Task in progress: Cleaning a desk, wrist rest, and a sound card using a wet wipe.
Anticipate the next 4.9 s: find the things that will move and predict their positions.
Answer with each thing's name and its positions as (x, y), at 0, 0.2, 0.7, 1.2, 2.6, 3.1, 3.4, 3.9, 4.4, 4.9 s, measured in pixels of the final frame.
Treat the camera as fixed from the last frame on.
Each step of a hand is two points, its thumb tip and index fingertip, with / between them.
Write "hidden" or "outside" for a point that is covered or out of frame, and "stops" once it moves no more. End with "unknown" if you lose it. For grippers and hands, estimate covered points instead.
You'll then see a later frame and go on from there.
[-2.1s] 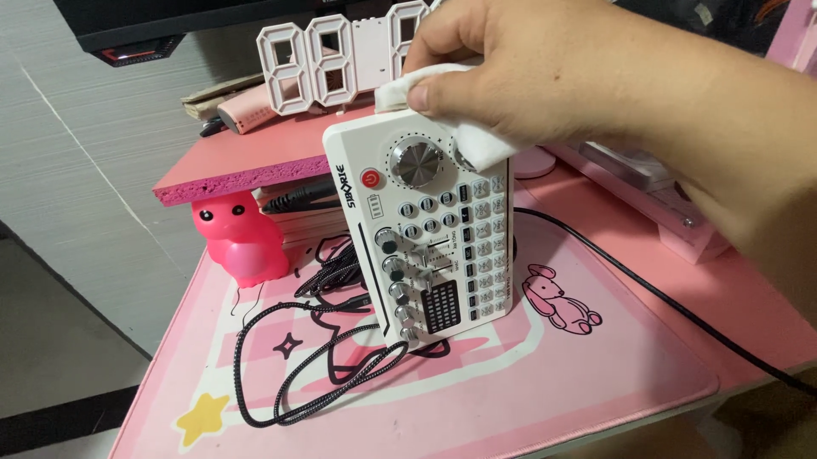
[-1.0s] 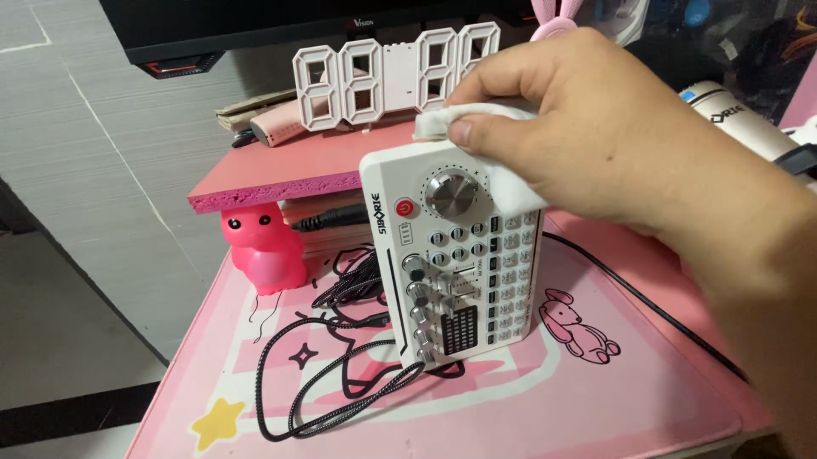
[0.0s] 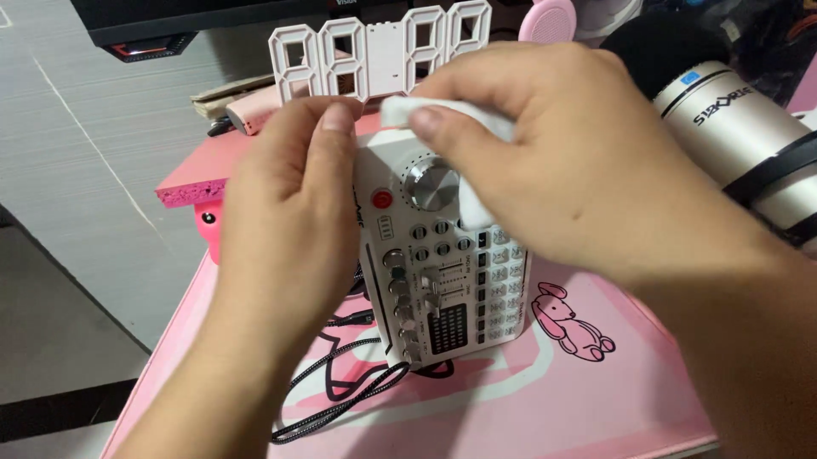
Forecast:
white wet wipe: (470, 159) (368, 130) (523, 157) (540, 113) (489, 106) (532, 80) (469, 98) (338, 130) (443, 92) (459, 102)
white sound card with knobs: (440, 249) (437, 256) (451, 245) (450, 241) (448, 243) (451, 239) (434, 244) (424, 279) (433, 241) (441, 245)
left hand: (348, 113)/(369, 122) (337, 111)/(368, 140) (393, 108)/(391, 141) (406, 122)/(404, 133) (390, 133)/(395, 157) (394, 135)/(396, 156) (382, 131)/(356, 150) (358, 161)/(346, 98) (357, 159)/(311, 83) (368, 162)/(332, 90)
right hand: (421, 120)/(410, 108) (392, 129)/(376, 116) (496, 98)/(496, 93) (503, 80)/(521, 79) (507, 117)/(457, 90) (574, 101)/(564, 71) (498, 116)/(464, 99) (399, 134)/(350, 106) (472, 103)/(434, 86) (474, 115)/(427, 95)

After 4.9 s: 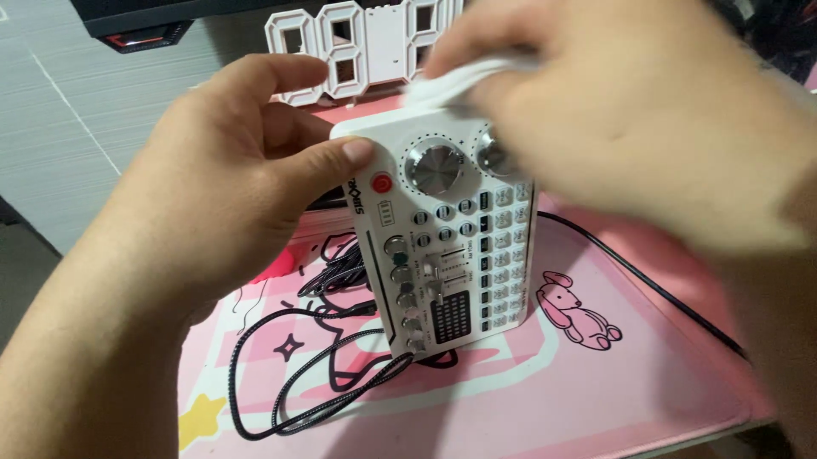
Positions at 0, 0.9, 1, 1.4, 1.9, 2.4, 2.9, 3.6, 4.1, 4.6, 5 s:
white wet wipe: (460, 82) (354, 110) (401, 98) (376, 107) (428, 88) (351, 107) (416, 91) (431, 88) (504, 79) (578, 130) (558, 309)
white sound card with knobs: (442, 231) (440, 244) (440, 231) (438, 235) (439, 231) (441, 250) (439, 231) (435, 232) (449, 231) (461, 230) (458, 231)
left hand: (365, 146)/(327, 72) (362, 137)/(356, 100) (362, 143)/(355, 107) (359, 149)/(352, 141) (362, 148)/(361, 134) (364, 150)/(354, 151) (358, 150)/(357, 141) (361, 149)/(356, 141) (481, 73)/(443, 106) (502, 72)/(470, 108) (496, 78)/(470, 107)
right hand: (475, 95)/(426, 75) (382, 120)/(338, 92) (432, 96)/(381, 80) (427, 94)/(372, 71) (457, 81)/(403, 72) (381, 115)/(334, 96) (456, 79)/(385, 79) (475, 78)/(405, 75) (551, 88)/(471, 83) (570, 98)/(548, 59) (549, 272)/(543, 242)

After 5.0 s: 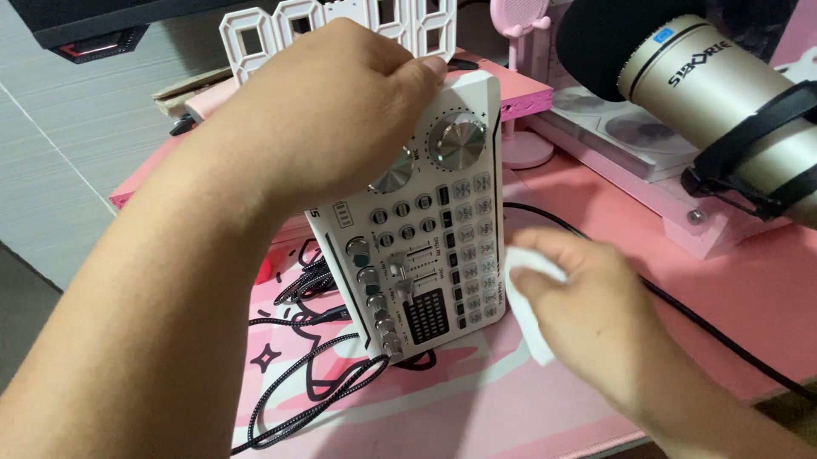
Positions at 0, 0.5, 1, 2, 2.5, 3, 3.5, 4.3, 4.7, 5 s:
white wet wipe: (527, 300) (528, 171) (527, 219) (526, 222) (528, 322) (536, 164) (534, 336) (535, 291) (535, 336) (544, 251)
right hand: (516, 263)/(510, 233) (512, 136)/(493, 97) (522, 193)/(517, 147) (518, 199)/(506, 153) (514, 291)/(500, 273) (522, 118)/(502, 81) (518, 298)/(510, 272) (522, 250)/(515, 215) (516, 307)/(504, 283) (526, 218)/(513, 189)

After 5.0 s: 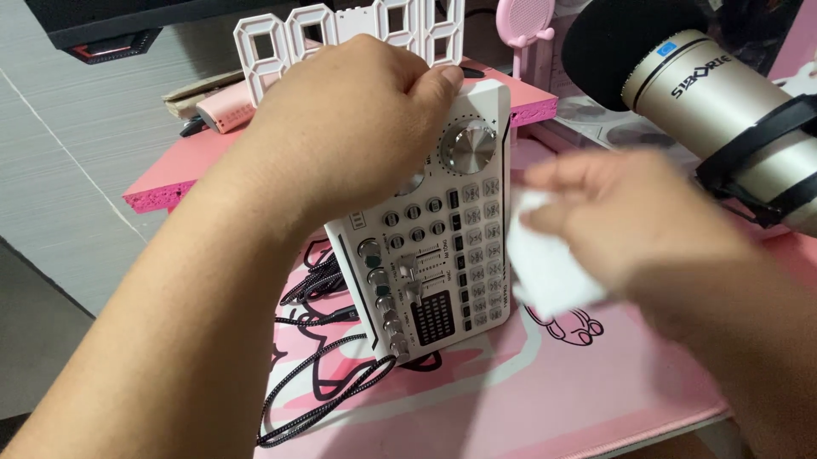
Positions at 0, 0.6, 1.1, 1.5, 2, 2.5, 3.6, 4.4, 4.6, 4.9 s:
white wet wipe: (546, 258) (540, 258) (536, 343) (536, 335) (545, 247) (541, 158) (411, 95) (368, 94) (413, 79) (315, 114)
white sound card with knobs: (424, 231) (421, 233) (422, 233) (422, 231) (421, 231) (420, 228) (401, 236) (394, 231) (393, 228) (393, 249)
left hand: (444, 75)/(425, 99) (442, 76)/(421, 104) (445, 77)/(424, 105) (444, 79)/(423, 107) (443, 77)/(422, 104) (436, 74)/(420, 107) (349, 126)/(354, 158) (328, 154)/(344, 174) (321, 147)/(356, 150) (327, 151)/(349, 159)
right hand: (529, 225)/(517, 197) (525, 211)/(517, 178) (520, 306)/(514, 282) (521, 300)/(511, 277) (528, 207)/(519, 182) (525, 102)/(506, 69) (451, 105)/(397, 70) (407, 91)/(340, 78) (444, 84)/(382, 69) (349, 115)/(301, 87)

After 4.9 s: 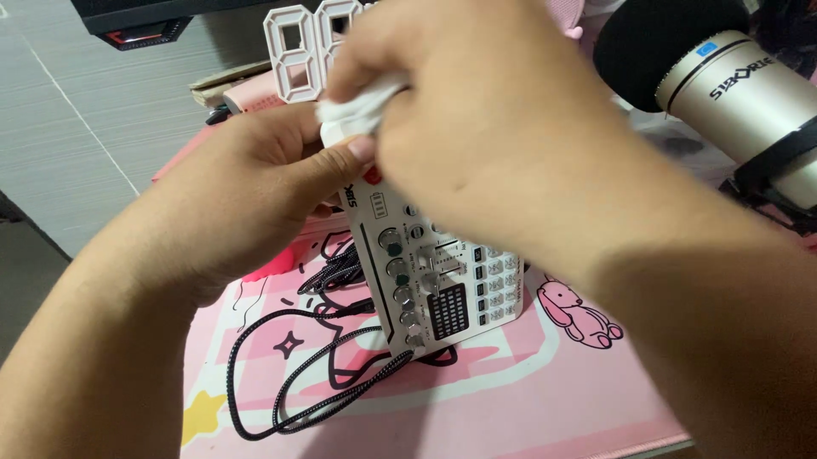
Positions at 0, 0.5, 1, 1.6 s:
white wet wipe: (360, 108) (387, 95) (498, 69) (387, 94)
white sound card with knobs: (424, 245) (430, 231) (429, 223) (426, 231)
left hand: (365, 145)/(383, 154) (365, 145)/(387, 149) (361, 145)/(387, 141) (363, 142)/(393, 136)
right hand: (394, 110)/(347, 82) (422, 91)/(363, 75) (530, 73)/(472, 59) (423, 91)/(372, 76)

